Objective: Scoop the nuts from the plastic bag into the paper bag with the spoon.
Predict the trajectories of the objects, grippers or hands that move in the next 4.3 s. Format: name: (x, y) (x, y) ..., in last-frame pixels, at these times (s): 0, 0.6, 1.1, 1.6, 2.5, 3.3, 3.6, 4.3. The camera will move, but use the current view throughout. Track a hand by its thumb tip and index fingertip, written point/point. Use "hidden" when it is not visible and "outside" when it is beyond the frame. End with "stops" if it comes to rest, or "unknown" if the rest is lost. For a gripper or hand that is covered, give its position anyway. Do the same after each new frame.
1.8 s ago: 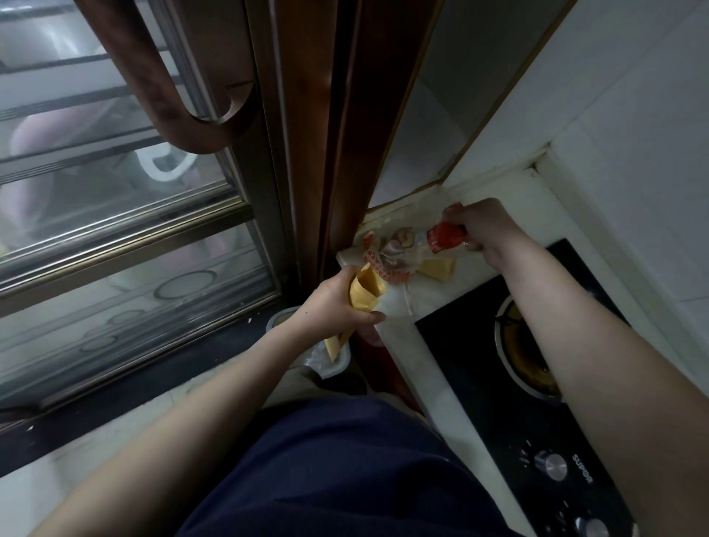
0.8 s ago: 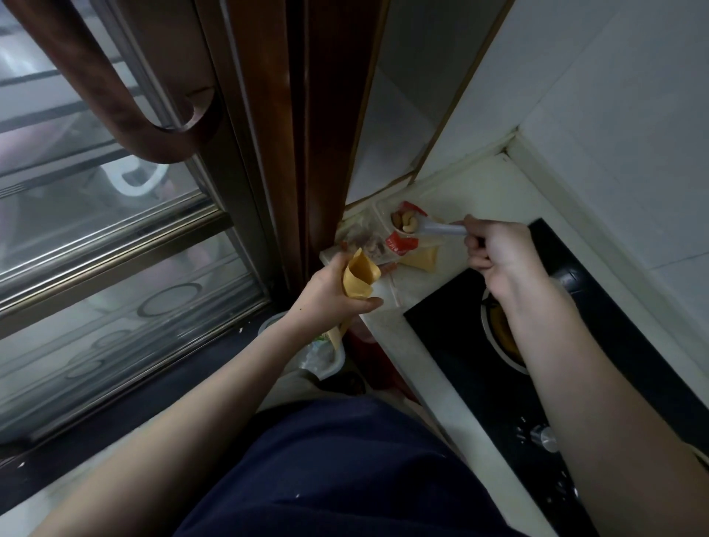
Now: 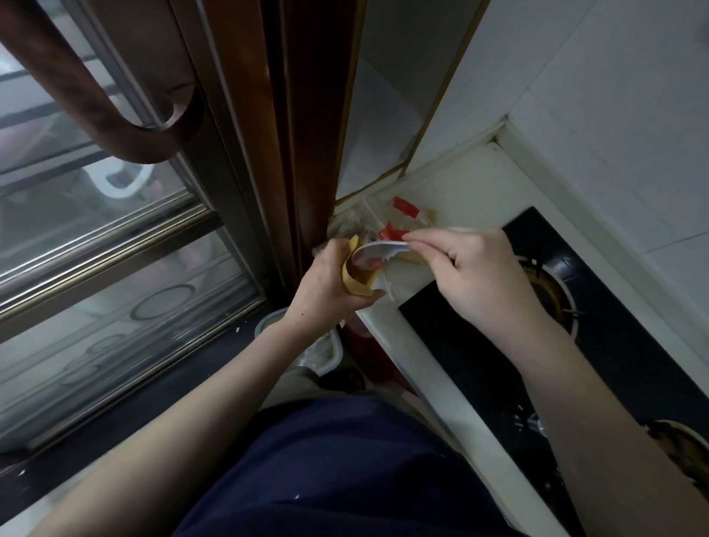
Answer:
white spoon with red pattern: (383, 249) (396, 211) hidden hidden (381, 232) (422, 205) (427, 207) (376, 267)
open brown paper bag: (356, 277) (333, 271) (313, 274) (312, 272) (315, 281) (348, 285) stops
clear plastic nut bag with red trim: (377, 224) (377, 224) (348, 240) (363, 238) (379, 237) (379, 229) (364, 225) (364, 225)
left hand: (384, 295)/(358, 249) (356, 289)/(326, 253) (338, 292)/(306, 260) (339, 289)/(306, 260) (341, 298)/(311, 266) (372, 306)/(346, 273) (381, 306)/(355, 272) (383, 302)/(362, 263)
right hand: (416, 242)/(408, 229) (411, 207)/(409, 207) (386, 232)/(386, 241) (389, 229)/(390, 227) (404, 210)/(405, 214) (458, 194)/(454, 202) (468, 197)/(464, 206) (410, 266)/(406, 260)

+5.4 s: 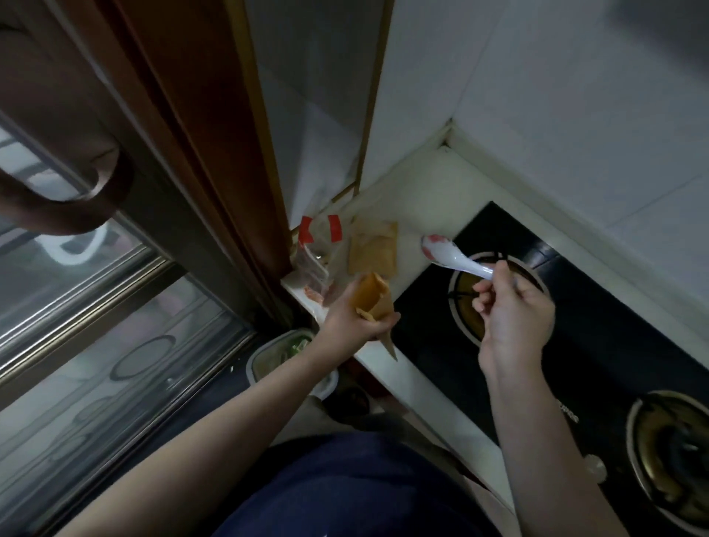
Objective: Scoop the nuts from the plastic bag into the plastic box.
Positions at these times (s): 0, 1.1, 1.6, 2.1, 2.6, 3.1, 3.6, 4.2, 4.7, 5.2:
white spoon with red pattern: (454, 257) (450, 233) (403, 253) (417, 288) (406, 338) (390, 314) (387, 322) (408, 373) (395, 317) (396, 368)
open brown paper bag: (374, 303) (406, 225) stops
small clear plastic container: (352, 307) (352, 307) (352, 307) (355, 291) (359, 296) (358, 320) (360, 336) (356, 330) (355, 323) (347, 323)
left hand: (401, 317)/(382, 280) (397, 255)/(386, 257) (341, 326)/(344, 303) (353, 303)/(358, 301) (354, 314)/(352, 312) (349, 299)/(353, 314) (352, 311)/(352, 331) (347, 317)/(339, 334) (336, 331)/(325, 339) (364, 345)/(345, 282)
right hand: (499, 262)/(479, 272) (483, 237)/(468, 246) (435, 241)/(423, 259) (450, 240)/(432, 251) (370, 288)/(393, 313) (359, 309)/(358, 309) (361, 322)/(369, 335) (353, 332)/(359, 337) (367, 319)/(377, 329) (351, 320)/(365, 329)

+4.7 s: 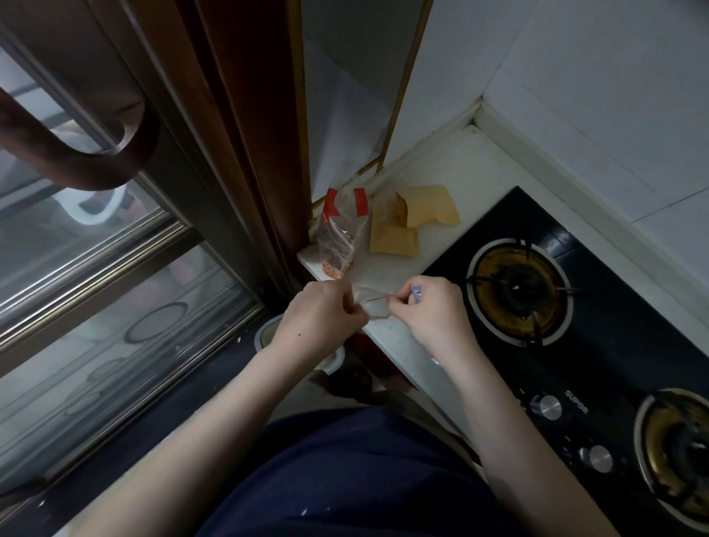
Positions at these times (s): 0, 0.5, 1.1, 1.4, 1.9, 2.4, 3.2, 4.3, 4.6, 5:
white spoon with red pattern: (418, 297) (417, 348) (408, 310) (409, 201) hidden hidden (342, 252) (353, 217) (367, 203) (372, 204)
small clear plastic container: (373, 301) (366, 301) (338, 290) (321, 285) (305, 294) (320, 294) (339, 296) (345, 282) (342, 275) (338, 265)
left hand: (357, 307)/(347, 315) (385, 323)/(369, 258) (361, 303)/(342, 262) (345, 300)/(324, 254) (331, 308)/(307, 261) (342, 308)/(322, 266) (356, 313)/(344, 279) (364, 295)/(347, 263) (365, 289)/(344, 253) (361, 278)/(338, 241)
right hand: (389, 297)/(398, 308) (374, 297)/(388, 306) (411, 241)/(398, 264) (447, 148)/(420, 165) (359, 194)/(359, 198) (350, 207)/(359, 222) (370, 231)/(369, 242) (365, 193)/(366, 199) (382, 184)/(387, 193) (400, 198)/(402, 200)

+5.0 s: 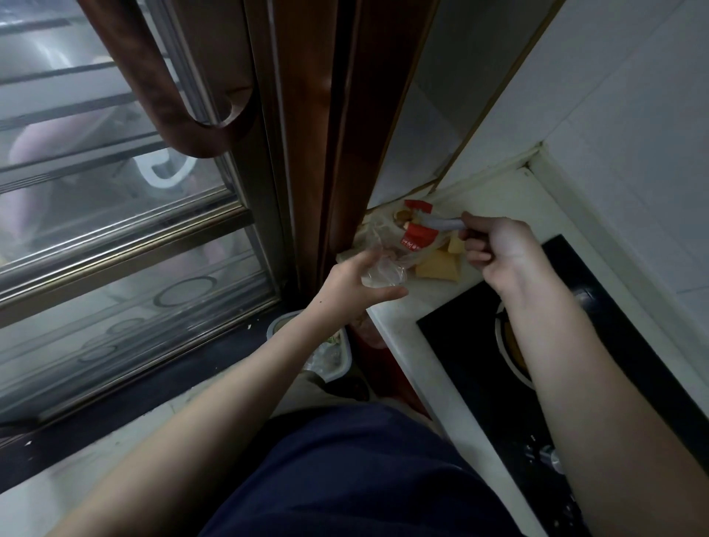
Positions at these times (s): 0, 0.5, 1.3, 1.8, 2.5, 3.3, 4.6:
white spoon with red pattern: (430, 221) (439, 235) (418, 251) (428, 210) hidden hidden (447, 233)
clear plastic nut bag with red trim: (399, 233) (398, 229) (398, 229) (398, 229) (392, 250) (398, 246) (402, 231)
small clear plastic container: (383, 272) (383, 266) (383, 266) (370, 263) (358, 273) (382, 296) (388, 282)
left hand: (406, 289)/(388, 250) (408, 284)/(383, 245) (406, 282)/(392, 243) (391, 278)/(370, 246) (375, 288)/(358, 259) (396, 312)/(382, 280) (409, 297)/(389, 262)
right hand: (458, 221)/(460, 224) (476, 230)/(479, 237) (444, 242)/(434, 243) (440, 199)/(434, 200) (416, 241)/(416, 241) (420, 229)/(425, 242) (473, 243)/(476, 246)

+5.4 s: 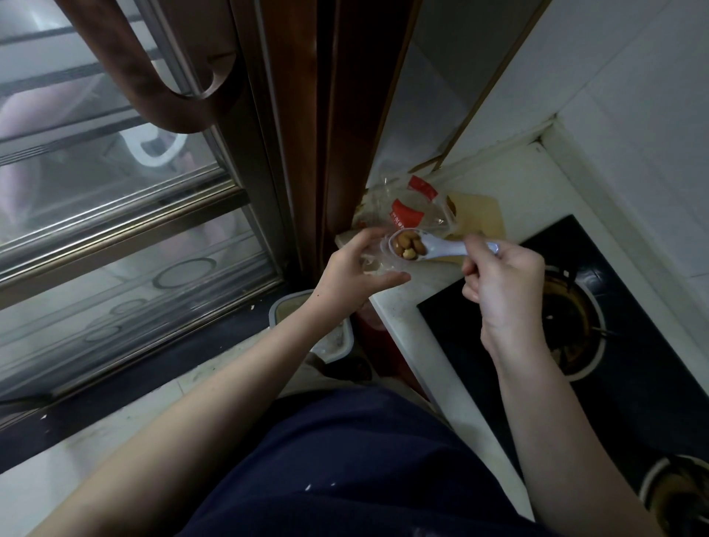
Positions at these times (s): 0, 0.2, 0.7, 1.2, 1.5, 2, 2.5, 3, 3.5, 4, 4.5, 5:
white spoon with red pattern: (432, 246) (426, 249) (423, 241) (422, 194) (406, 194) (407, 209) (407, 222) (408, 233) (428, 223) (449, 208) (440, 205) (413, 238)
clear plastic nut bag with red trim: (401, 208) (401, 208) (401, 208) (401, 208) (385, 221) (382, 229) (390, 230) (399, 235) (406, 233) (392, 232) (375, 218) (375, 218)
small clear plastic container: (383, 255) (383, 255) (384, 255) (367, 252) (354, 255) (345, 257) (349, 259) (351, 261) (354, 260) (359, 265) (365, 263) (364, 253)
left hand: (407, 276)/(392, 234) (407, 276)/(394, 233) (404, 275)/(391, 236) (390, 266)/(375, 234) (378, 267)/(363, 235) (367, 272)/(351, 239) (369, 271)/(351, 240) (372, 274)/(355, 245) (375, 274)/(357, 244) (379, 276)/(362, 244) (383, 276)/(368, 245) (383, 273)/(369, 234)
right hand: (467, 239)/(470, 268) (458, 238)/(446, 266) (453, 240)/(451, 235) (451, 186)/(445, 177) (411, 187)/(416, 193) (417, 223)/(415, 227) (414, 216)/(420, 220) (425, 212)/(433, 222) (463, 216)/(456, 222) (481, 200)/(479, 206) (483, 205)/(480, 212) (454, 227)/(450, 246)

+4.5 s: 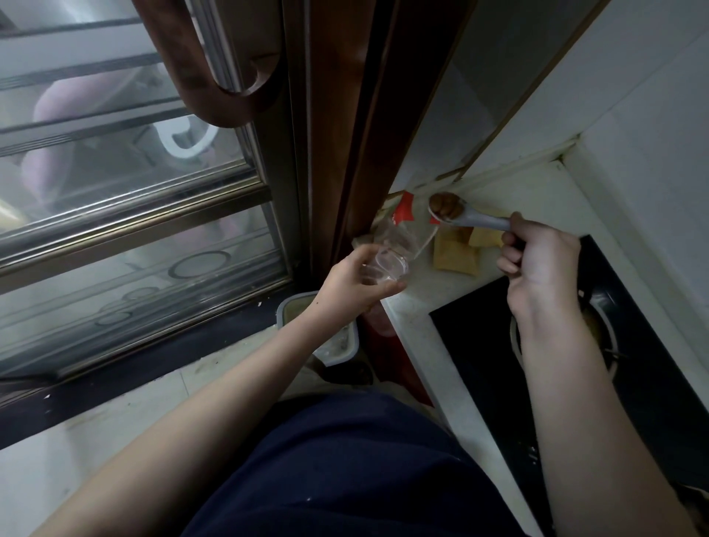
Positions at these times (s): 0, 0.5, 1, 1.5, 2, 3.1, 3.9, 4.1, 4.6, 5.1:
white spoon with red pattern: (465, 215) (438, 245) (421, 240) hidden hidden (422, 245) (451, 211) (448, 212) (443, 220) (418, 238)
clear plastic nut bag with red trim: (403, 225) (403, 225) (403, 225) (403, 225) (401, 239) (423, 241) (414, 227) (412, 224) (420, 211) (420, 211)
small clear plastic container: (385, 267) (386, 257) (389, 255) (378, 254) (368, 258) (373, 269) (381, 267) (387, 261) (393, 246) (394, 248)
left hand: (403, 280)/(389, 249) (404, 277)/(392, 238) (407, 273)/(395, 233) (394, 271)/(379, 234) (388, 272)/(370, 240) (392, 284)/(376, 256) (401, 283)/(384, 254) (407, 280)/(390, 249) (411, 265)/(400, 229) (411, 268)/(401, 231)
right hand: (509, 218)/(506, 224) (479, 237)/(475, 255) (460, 238)/(454, 229) (436, 202)/(431, 209) (426, 229)/(434, 233) (462, 227)/(467, 239) (480, 203)/(487, 208) (481, 205)/(482, 210) (489, 217)/(484, 223) (459, 234)/(454, 227)

